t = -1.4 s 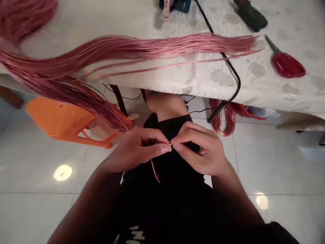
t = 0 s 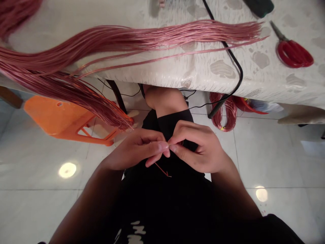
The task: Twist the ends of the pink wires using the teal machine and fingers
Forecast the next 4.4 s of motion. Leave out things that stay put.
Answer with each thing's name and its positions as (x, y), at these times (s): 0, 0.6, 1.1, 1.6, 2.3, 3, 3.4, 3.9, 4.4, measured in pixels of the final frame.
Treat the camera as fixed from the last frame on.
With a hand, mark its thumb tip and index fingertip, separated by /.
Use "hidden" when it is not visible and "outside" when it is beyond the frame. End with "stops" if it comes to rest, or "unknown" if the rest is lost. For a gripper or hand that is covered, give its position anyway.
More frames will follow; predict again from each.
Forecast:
pink wire strand: (157, 165) (166, 162) (162, 156) (163, 163) (161, 162) (167, 148) (168, 146) (168, 143) (172, 142)
left hand: (168, 144)/(166, 158) (173, 147)/(166, 156) (170, 139)/(167, 151) (172, 143)/(169, 155) (167, 145)/(165, 156) (165, 148)/(163, 158) (163, 148)/(163, 158) (168, 144)/(168, 150) (170, 142)/(168, 153)
right hand: (173, 145)/(172, 153) (175, 143)/(173, 148) (177, 138)/(175, 142) (178, 140)/(175, 145) (174, 142)/(172, 142) (171, 139)/(181, 148) (168, 140)/(177, 148) (169, 137)/(176, 146) (174, 134)/(181, 144)

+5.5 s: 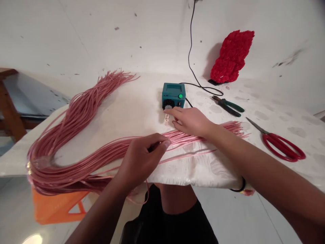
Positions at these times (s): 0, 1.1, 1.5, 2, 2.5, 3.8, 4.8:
pink wire strand: (148, 186) (151, 185) (150, 184) (150, 183) (150, 179) (152, 188) (154, 189)
left hand: (167, 142)/(168, 148) (168, 130)/(166, 134) (164, 128)/(163, 132) (164, 129)/(163, 133) stops
right hand: (173, 121)/(164, 112) (168, 116)/(164, 113) (167, 116)/(163, 114) (167, 117)/(162, 113) (167, 117)/(162, 112) (183, 105)/(178, 97) (185, 104)/(181, 98)

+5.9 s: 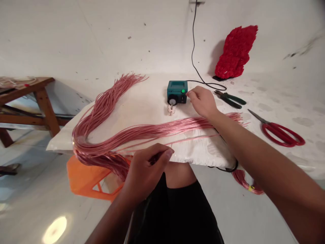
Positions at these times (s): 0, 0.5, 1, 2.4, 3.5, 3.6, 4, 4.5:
pink wire strand: (165, 153) (166, 194) (162, 197) (161, 201) (164, 199) (164, 199) (153, 183) (139, 178)
left hand: (169, 151)/(173, 156) (170, 191)/(176, 199) (160, 187)/(162, 192) (162, 200)/(171, 191) (159, 202)/(174, 193) (160, 203)/(173, 193) (152, 185)/(156, 171) (145, 176)/(143, 172)
right hand: (191, 92)/(187, 97) (181, 199)/(168, 210) (175, 206)/(165, 214) (172, 207)/(164, 214) (169, 202)/(176, 218) (169, 203)/(173, 217) (169, 203)/(168, 213) (168, 203)/(169, 215)

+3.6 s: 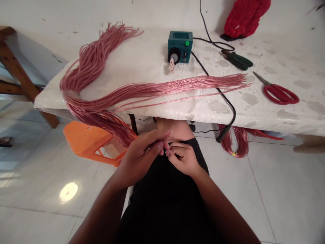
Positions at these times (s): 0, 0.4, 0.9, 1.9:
pink wire strand: (166, 139) (153, 133) (137, 143) (131, 150)
left hand: (162, 143)/(175, 133) (153, 133)/(156, 124) (143, 141)/(141, 139) (135, 149)/(134, 148)

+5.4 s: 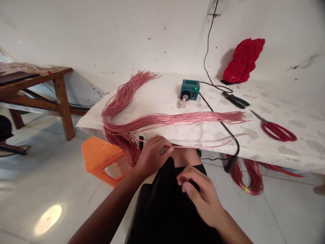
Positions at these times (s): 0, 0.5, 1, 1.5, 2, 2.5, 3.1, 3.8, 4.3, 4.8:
pink wire strand: (178, 146) (193, 167) (189, 170) (194, 170) (194, 168) (193, 167) (189, 176) (169, 165) (174, 177) (181, 178)
left hand: (171, 147)/(171, 150) (175, 161)/(176, 160) (156, 137)/(159, 130) (161, 124)/(159, 114) (179, 120)/(179, 117) (184, 121)/(185, 116) (243, 217)/(243, 216) (170, 162)/(171, 172) (178, 176)/(178, 185) (180, 175)/(182, 186)
right hand: (185, 179)/(180, 170) (194, 164)/(197, 183) (195, 165)/(195, 187) (191, 165)/(199, 185) (197, 164)/(197, 183) (196, 163)/(197, 183) (186, 174)/(184, 181) (185, 170)/(191, 185) stops

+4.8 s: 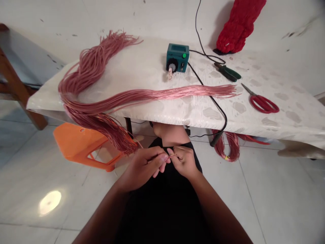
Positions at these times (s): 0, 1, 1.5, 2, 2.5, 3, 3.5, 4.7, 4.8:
pink wire strand: (167, 157) (172, 156) (171, 157) (172, 159) (171, 164) (172, 165) (173, 166) (173, 170) (174, 169)
left hand: (164, 154)/(167, 165) (169, 158)/(180, 160) (166, 159)/(172, 161) (168, 160)/(168, 164) (169, 163)/(167, 169) (168, 164)/(168, 173) (171, 165)/(167, 176) (171, 170)/(167, 181) (171, 170)/(168, 180)
right hand: (169, 150)/(179, 162) (170, 150)/(182, 160) (171, 149)/(184, 160) (177, 154)/(180, 164) (171, 161)/(178, 173) (174, 158)/(178, 173) (175, 159)/(180, 172) (173, 164)/(178, 180) (173, 164)/(178, 180)

